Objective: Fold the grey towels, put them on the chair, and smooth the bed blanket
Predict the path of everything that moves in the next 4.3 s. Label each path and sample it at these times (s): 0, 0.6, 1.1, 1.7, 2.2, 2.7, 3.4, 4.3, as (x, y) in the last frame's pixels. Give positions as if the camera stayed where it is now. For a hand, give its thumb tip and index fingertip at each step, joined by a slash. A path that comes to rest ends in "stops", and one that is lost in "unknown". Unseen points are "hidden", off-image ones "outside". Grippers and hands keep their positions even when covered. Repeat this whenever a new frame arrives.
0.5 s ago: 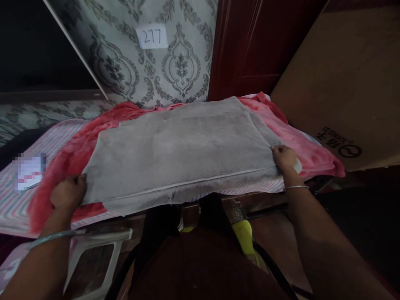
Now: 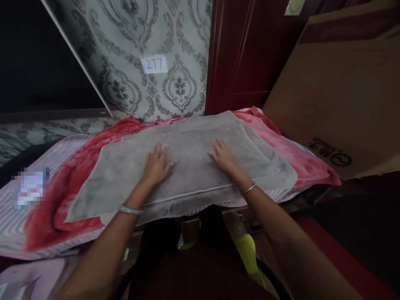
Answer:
left hand: (170, 164)/(167, 151) (191, 173)/(188, 160) (192, 173)/(189, 161) (196, 176)/(192, 163) (190, 205)/(188, 186) (143, 184)/(141, 172) (157, 197)/(159, 187) (166, 196)/(174, 187)
right hand: (210, 153)/(210, 143) (233, 147)/(234, 140) (219, 146)/(218, 137) (205, 166)/(205, 156) (207, 168)/(206, 159) (207, 168)/(207, 159) (204, 182)/(201, 170) (205, 189)/(200, 182)

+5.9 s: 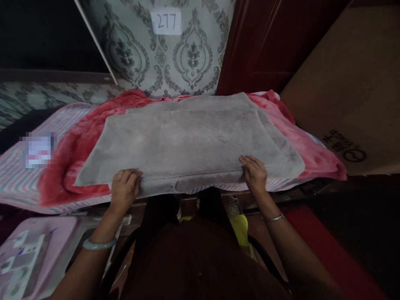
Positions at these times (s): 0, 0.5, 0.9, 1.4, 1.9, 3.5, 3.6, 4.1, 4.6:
left hand: (140, 176)/(143, 175) (127, 178)/(130, 179) (129, 177)/(130, 178) (128, 178)/(129, 179) (145, 153)/(143, 143) (119, 170)/(106, 163) (116, 172)/(102, 165) (144, 147)/(139, 136) (152, 145)/(146, 135)
right hand: (244, 164)/(236, 160) (261, 162)/(255, 158) (262, 163)/(257, 158) (267, 167)/(262, 164) (237, 146)/(236, 139) (256, 149)/(260, 139) (256, 149)/(259, 139) unknown

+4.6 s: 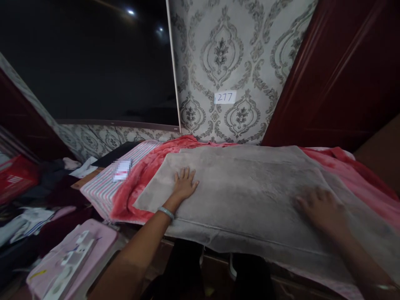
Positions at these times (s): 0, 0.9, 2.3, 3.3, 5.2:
left hand: (198, 182)/(194, 171) (179, 162)/(173, 159) (197, 164)/(195, 157) (198, 164)/(194, 156) (167, 197)/(166, 186)
right hand: (289, 190)/(291, 183) (237, 183)/(236, 174) (272, 166)/(273, 160) (314, 163)/(315, 165) (330, 224)/(332, 212)

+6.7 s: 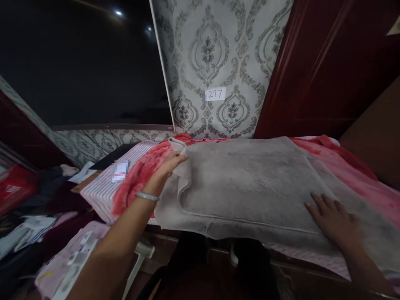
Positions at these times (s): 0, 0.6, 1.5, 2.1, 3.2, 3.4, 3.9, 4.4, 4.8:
grey plush towel: (238, 183) (243, 183) (237, 180) (242, 181) (248, 180) stops
left hand: (186, 157)/(188, 159) (229, 193)/(229, 192) (190, 180)/(192, 173) (196, 181)/(195, 174) (199, 183)/(200, 178) (199, 183)/(200, 178) (203, 196)/(200, 180) (206, 210)/(204, 188) (198, 209)/(203, 194)

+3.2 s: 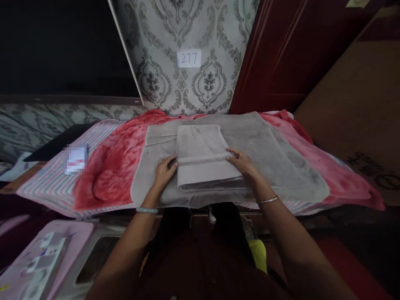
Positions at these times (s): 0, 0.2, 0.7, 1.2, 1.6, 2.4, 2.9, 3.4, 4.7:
left hand: (177, 163)/(177, 157) (177, 163)/(177, 158) (181, 175)/(177, 160) (186, 188)/(181, 167) (177, 188)/(181, 173) (174, 187)/(179, 174) (174, 178)/(177, 166) (195, 173)/(198, 160) (192, 187)/(199, 170)
right hand: (225, 159)/(224, 151) (225, 162)/(224, 155) (226, 164)/(225, 155) (226, 161)/(225, 154) (225, 165)/(224, 157) (220, 154)/(218, 144) (217, 151)/(214, 143) (197, 146)/(193, 138) (178, 136)/(177, 131)

